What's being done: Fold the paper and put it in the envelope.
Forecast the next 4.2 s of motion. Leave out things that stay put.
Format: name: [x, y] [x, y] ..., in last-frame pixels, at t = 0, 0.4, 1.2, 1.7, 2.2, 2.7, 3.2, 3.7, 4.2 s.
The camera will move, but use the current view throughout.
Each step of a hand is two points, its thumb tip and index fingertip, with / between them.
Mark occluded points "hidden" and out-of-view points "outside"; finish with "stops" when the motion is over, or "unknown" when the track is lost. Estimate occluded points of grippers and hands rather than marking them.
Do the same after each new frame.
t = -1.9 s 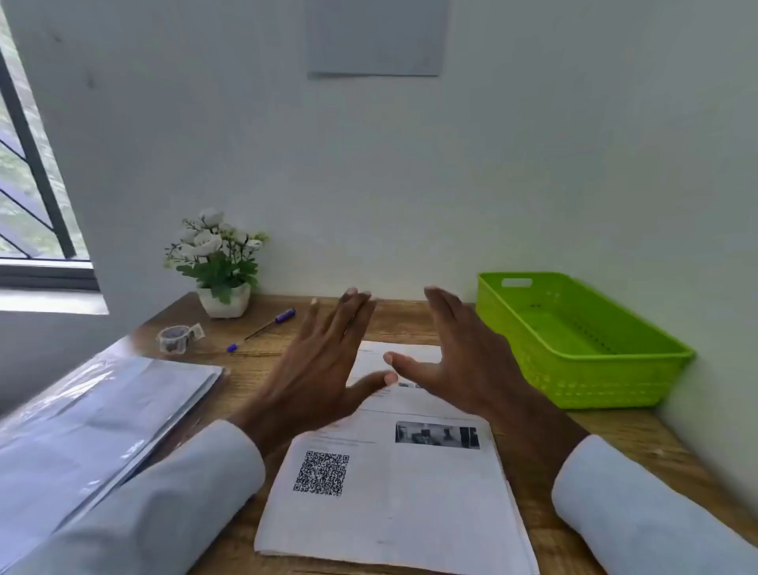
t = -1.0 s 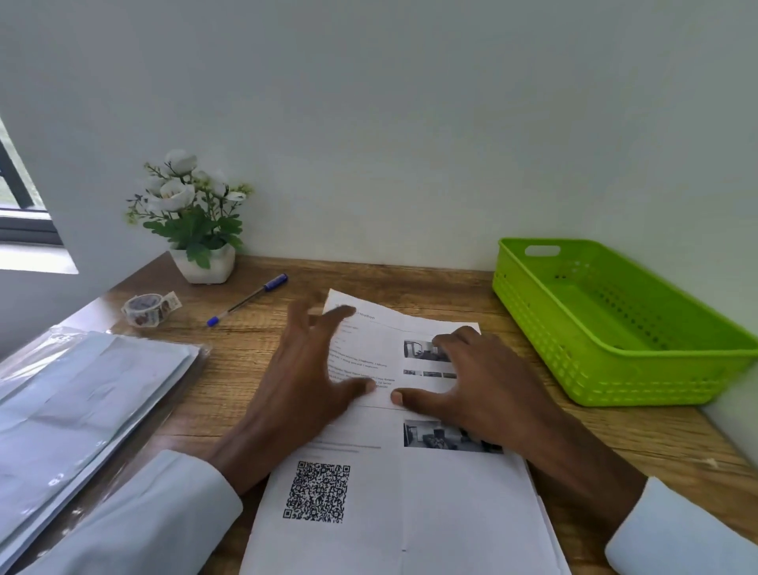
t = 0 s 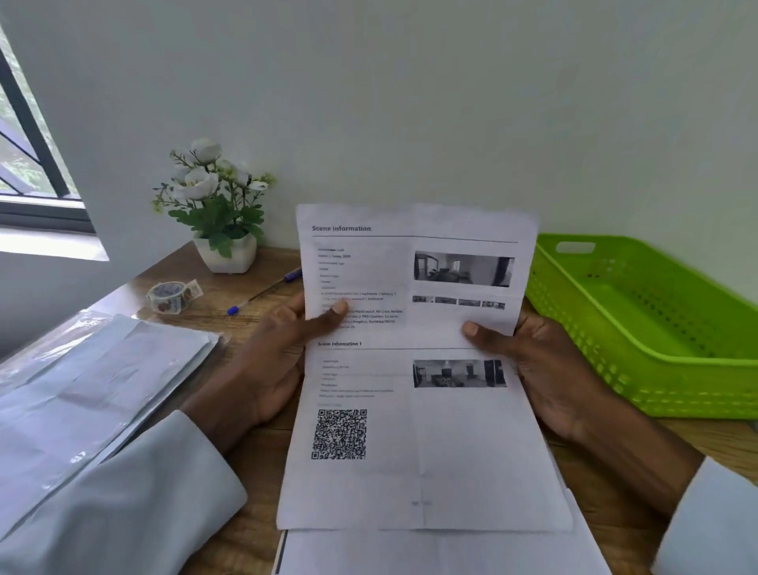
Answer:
printed paper sheet with QR code: [417, 362] [414, 368] [399, 378] [415, 363] [417, 335] [418, 323] [415, 361] [412, 365] [428, 360]
left hand: [346, 314]/[353, 294] [326, 323]/[339, 310] [329, 323]/[340, 297] [371, 362]/[375, 320] [369, 315]/[364, 307] [353, 297]/[349, 288] [357, 348]/[362, 320] [374, 370]/[364, 322] [216, 299]/[212, 269]
right hand: [468, 334]/[459, 313] [482, 331]/[475, 315] [467, 319]/[458, 286] [463, 360]/[458, 311] [474, 320]/[478, 316] [481, 317]/[486, 299] [466, 361]/[483, 310] [458, 361]/[451, 336] [209, 305]/[217, 288]

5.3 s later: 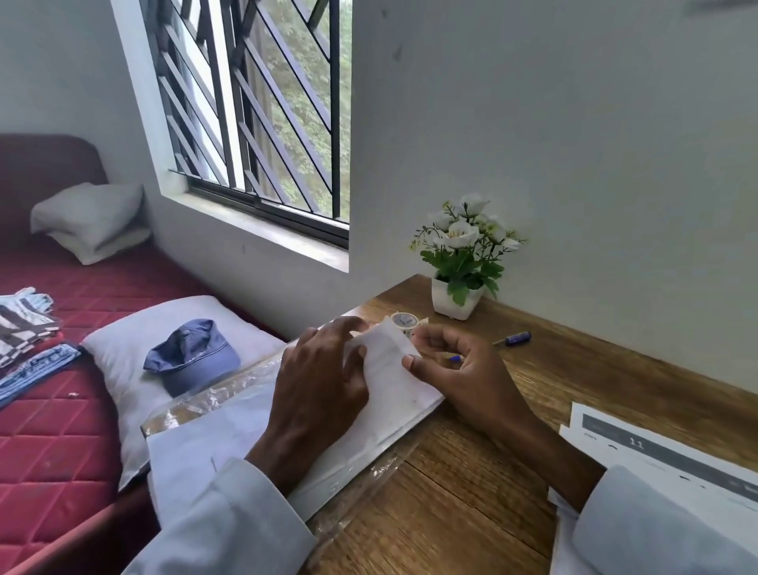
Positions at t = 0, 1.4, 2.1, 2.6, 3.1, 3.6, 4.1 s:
white window envelope: [349, 421] [593, 420] [610, 435] [608, 438] [604, 437] [610, 440] [607, 443]
left hand: [363, 352]/[363, 323] [696, 525]/[691, 359] [691, 530]/[672, 356] [690, 538]/[681, 364] [695, 538]/[681, 365] [699, 546]/[693, 371] [704, 549]/[701, 374]
right hand: [403, 356]/[412, 331] [748, 460]/outside outside outside [744, 453]/outside [740, 458]/outside [739, 448]/[744, 444]

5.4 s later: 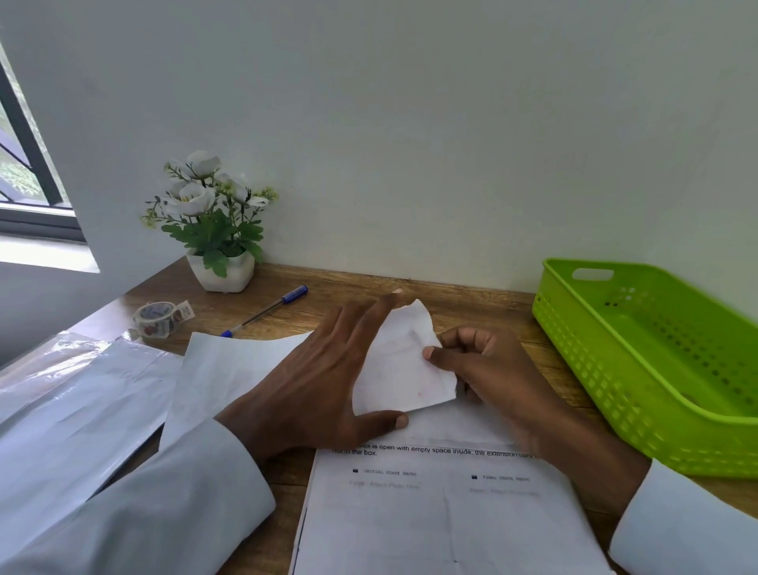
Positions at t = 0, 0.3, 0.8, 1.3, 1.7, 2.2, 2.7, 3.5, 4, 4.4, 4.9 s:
printed paper sheet with QR code: [444, 427] [444, 427] [444, 427] [444, 427] [444, 427] [437, 411] [531, 333] [538, 381] [522, 399] [512, 374] [517, 375]
white window envelope: [317, 373] [328, 359] [341, 346] [365, 345] [317, 315] [308, 323] [296, 313] [321, 326] [345, 346] [345, 336] [358, 339]
left hand: [413, 423]/[403, 289] [401, 413]/[374, 281] [403, 408]/[381, 272] [391, 409]/[385, 284] [345, 377]/[343, 281] [329, 385]/[324, 287] [320, 374]/[307, 277] [346, 386]/[344, 301] [363, 409]/[378, 328] [368, 397]/[370, 316] [379, 403]/[382, 317]
right hand: [425, 351]/[426, 358] [440, 327]/[435, 338] [439, 340]/[423, 331] [443, 340]/[421, 314] [459, 303]/[445, 320] [420, 433]/[413, 370] [515, 306]/[508, 310] [510, 349]/[496, 354] [476, 354]/[466, 354] [495, 354]/[495, 345] [476, 348]/[487, 354]

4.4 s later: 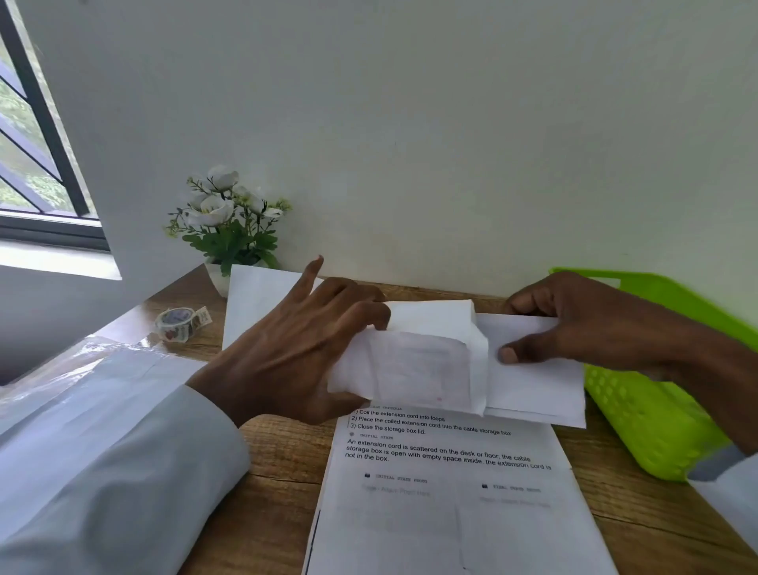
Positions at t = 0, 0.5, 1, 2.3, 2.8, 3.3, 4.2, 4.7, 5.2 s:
white window envelope: [355, 341] [368, 344] [371, 343] [397, 405] [419, 421] [427, 433] [411, 459] [480, 475] [451, 450]
left hand: [377, 400]/[379, 322] [388, 406]/[391, 323] [394, 403]/[394, 317] [347, 268]/[335, 250] [391, 331]/[393, 288] [396, 337]/[396, 303] [403, 327]/[388, 328] [389, 298]/[409, 332] [371, 310]/[373, 312]
right hand: [499, 359]/[499, 351] [481, 354]/[492, 359] [493, 355]/[470, 369] [458, 299]/[442, 289] [450, 324]/[447, 280] [450, 323]/[454, 283] [433, 339]/[436, 337] [395, 313]/[391, 359] [440, 341]/[425, 328]

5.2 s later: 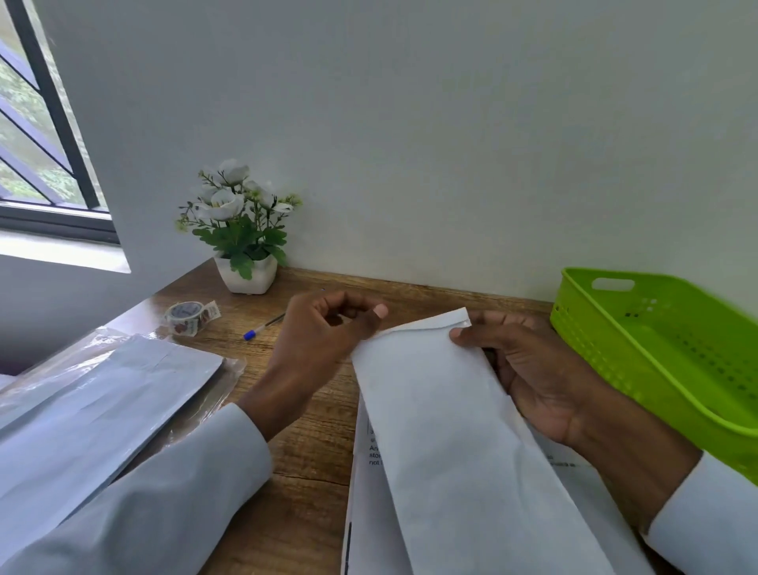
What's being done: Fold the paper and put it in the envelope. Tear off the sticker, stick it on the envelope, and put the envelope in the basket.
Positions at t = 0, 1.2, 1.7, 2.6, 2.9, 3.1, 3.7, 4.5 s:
white window envelope: [462, 451] [461, 473] [452, 460] [404, 334] [400, 353] [399, 362] [397, 382] [395, 384]
left hand: [383, 307]/[385, 309] [412, 351]/[412, 352] [383, 317]/[405, 316] [314, 301]/[312, 312] [309, 319]/[311, 322] [304, 332]/[304, 331] [303, 363]/[297, 346] [180, 310]/[194, 291]
right hand: [452, 339]/[436, 326] [436, 348]/[441, 352] [461, 343]/[463, 347] [526, 277]/[481, 306] [483, 341]/[483, 334] [483, 354]/[486, 345] [476, 372]/[498, 358] [237, 305]/[240, 299]

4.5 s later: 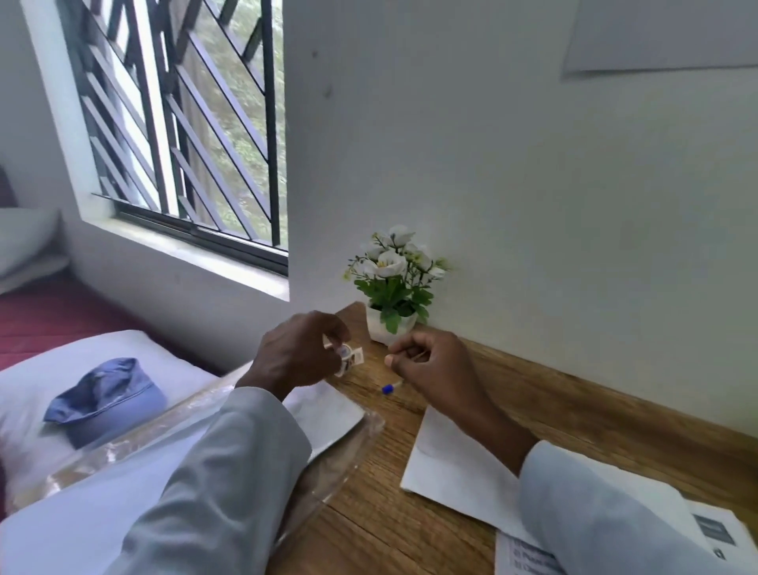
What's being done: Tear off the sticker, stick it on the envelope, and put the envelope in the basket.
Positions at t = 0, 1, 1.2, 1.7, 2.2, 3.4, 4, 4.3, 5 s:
white window envelope: [533, 492] [533, 492] [533, 492] [533, 492] [533, 492] [515, 484] [512, 492] stops
small stamp sticker: [356, 356] [397, 360] [476, 385] [576, 491] [591, 526] [667, 495] [656, 488] stops
left hand: [337, 352]/[350, 336] [361, 348]/[372, 324] [485, 376]/[467, 349] [565, 487]/[569, 434] [578, 517]/[601, 449] [669, 547]/[634, 461] [628, 481]/[620, 458] [637, 469]/[621, 463] [649, 473]/[621, 461]
right hand: [385, 359]/[388, 353] [410, 356]/[409, 342] [498, 372]/[482, 354] [614, 473]/[610, 448] [609, 523]/[608, 487] [675, 503]/[709, 494] [668, 494]/[704, 480] [668, 490]/[706, 478] [652, 482]/[690, 481]

